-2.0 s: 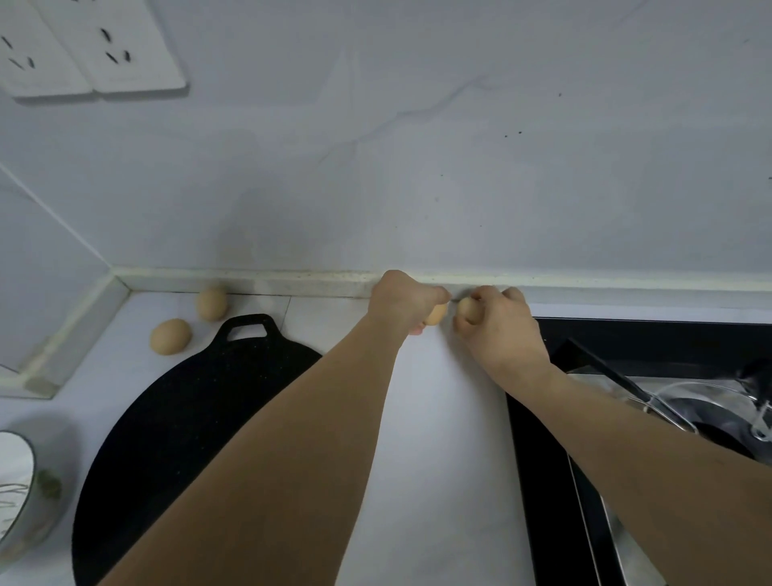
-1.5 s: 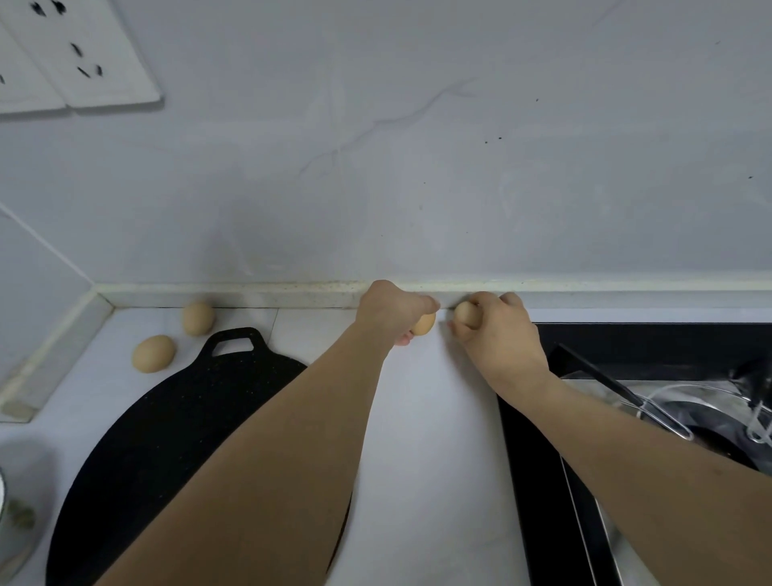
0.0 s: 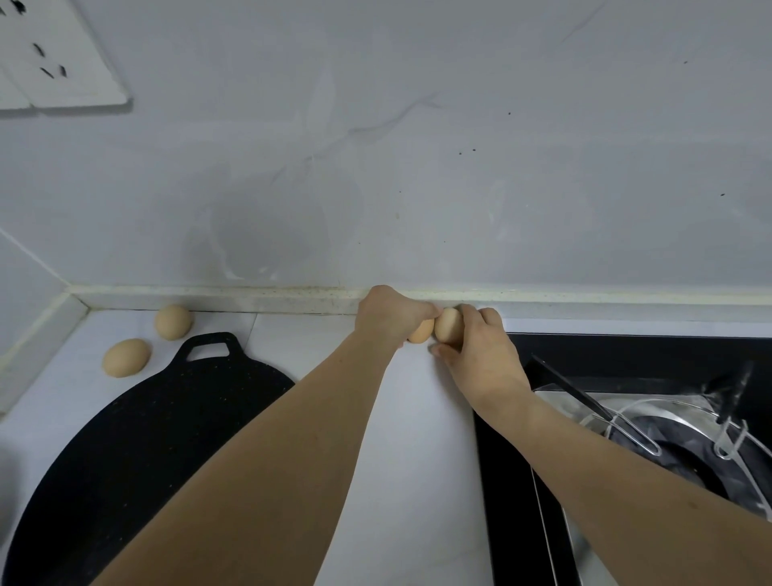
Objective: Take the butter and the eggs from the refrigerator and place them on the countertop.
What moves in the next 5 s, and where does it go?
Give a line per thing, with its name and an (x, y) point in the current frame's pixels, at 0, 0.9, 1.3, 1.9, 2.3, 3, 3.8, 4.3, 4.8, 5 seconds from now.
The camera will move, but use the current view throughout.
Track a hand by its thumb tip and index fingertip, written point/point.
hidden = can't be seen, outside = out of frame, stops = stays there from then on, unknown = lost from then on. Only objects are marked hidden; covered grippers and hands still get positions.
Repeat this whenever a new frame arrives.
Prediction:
brown egg: (125, 358) (123, 357) (122, 357) (124, 349) (108, 337) (319, 363) (403, 360) (413, 356) stops
brown egg: (172, 321) (170, 323) (170, 323) (171, 316) (201, 304) (389, 344) (453, 359) stops
left hand: (441, 309)/(413, 315) (149, 317)/(133, 295) (100, 357)/(89, 336) (112, 352)/(101, 351) (108, 338)/(95, 341) (325, 373)/(310, 349) (414, 373)/(398, 353) (425, 366)/(409, 353) (430, 370)/(411, 352) (431, 369)/(410, 351)
right hand: (437, 343)/(450, 321) (217, 335)/(220, 279) (143, 350)/(155, 314) (155, 325)/(156, 312) (171, 313)/(177, 280) (373, 356)/(381, 324) (445, 370)/(451, 354) (446, 371)/(451, 350) (441, 376)/(454, 345) (440, 377)/(457, 340)

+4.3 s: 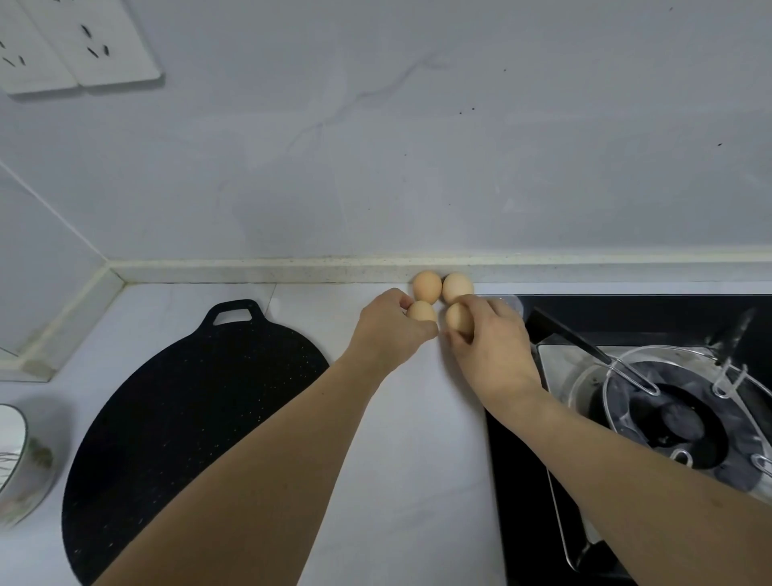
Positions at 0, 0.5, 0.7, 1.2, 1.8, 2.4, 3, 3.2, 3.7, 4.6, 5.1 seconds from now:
small butter packet: hidden hidden hidden hidden hidden outside outside outside outside (396, 368) (408, 362)
small butter packet: hidden hidden hidden hidden hidden outside outside outside outside (439, 366) (449, 366)
left hand: (432, 321)/(417, 311) (437, 325)/(419, 310) (438, 324)/(418, 310) (437, 323)/(402, 297) (305, 363)/(284, 302) outside outside outside outside (378, 370)/(393, 347) (395, 367)/(400, 339)
right hand: (452, 325)/(457, 308) (448, 331)/(460, 303) (447, 331)/(463, 299) (436, 340)/(480, 281) (355, 406)/(397, 303) outside outside outside outside (418, 365)/(456, 349) (440, 378)/(473, 358)

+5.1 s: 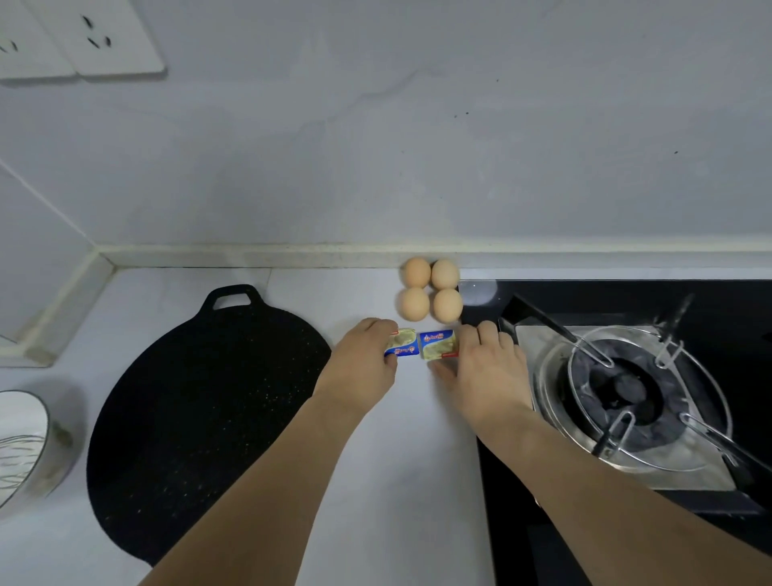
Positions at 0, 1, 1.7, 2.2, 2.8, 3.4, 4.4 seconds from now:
small butter packet: (438, 344) (446, 336) (456, 327) stops
white bowl with dark rim: (22, 449) (22, 449) (22, 449) (18, 442) (10, 437) (243, 378) (428, 391)
wire whisk with orange handle: (12, 459) (12, 459) (12, 459) (12, 459) outside (201, 345) (380, 359)
left hand: (391, 347)/(394, 322) (406, 345)/(408, 319) (195, 416)/(178, 371) outside outside (147, 396)/(157, 426) (366, 397)/(376, 416)
right hand: (431, 356)/(460, 338) (439, 345)/(460, 324) (289, 416)/(293, 356) (6, 459)/(49, 419) (35, 450)/(27, 467) (295, 409)/(271, 421) (480, 428)/(462, 428)

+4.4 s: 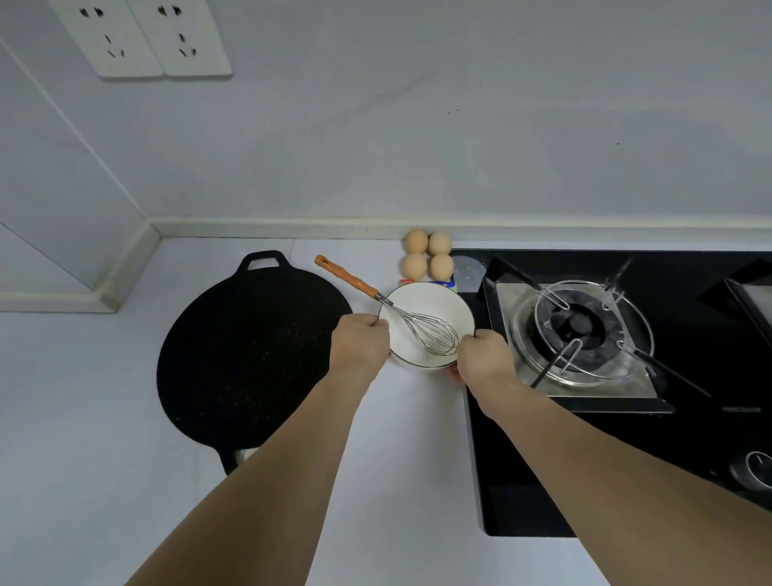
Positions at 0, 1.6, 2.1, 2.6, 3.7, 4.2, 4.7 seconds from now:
round black griddle pan: (253, 356) (258, 347) (273, 328) (271, 311) (279, 312) (280, 311) (267, 313)
left hand: (379, 327)/(386, 340) (186, 383)/(162, 384) (202, 350)/(171, 334) (248, 353)/(211, 341) (217, 342)/(210, 339) (217, 325)/(216, 333) (215, 311)/(196, 300)
right hand: (465, 347)/(452, 351) (305, 404)/(325, 386) (299, 373)/(318, 375) (317, 345)/(339, 345) (320, 351)/(338, 333) (317, 349)/(332, 337) (323, 338)/(319, 337)

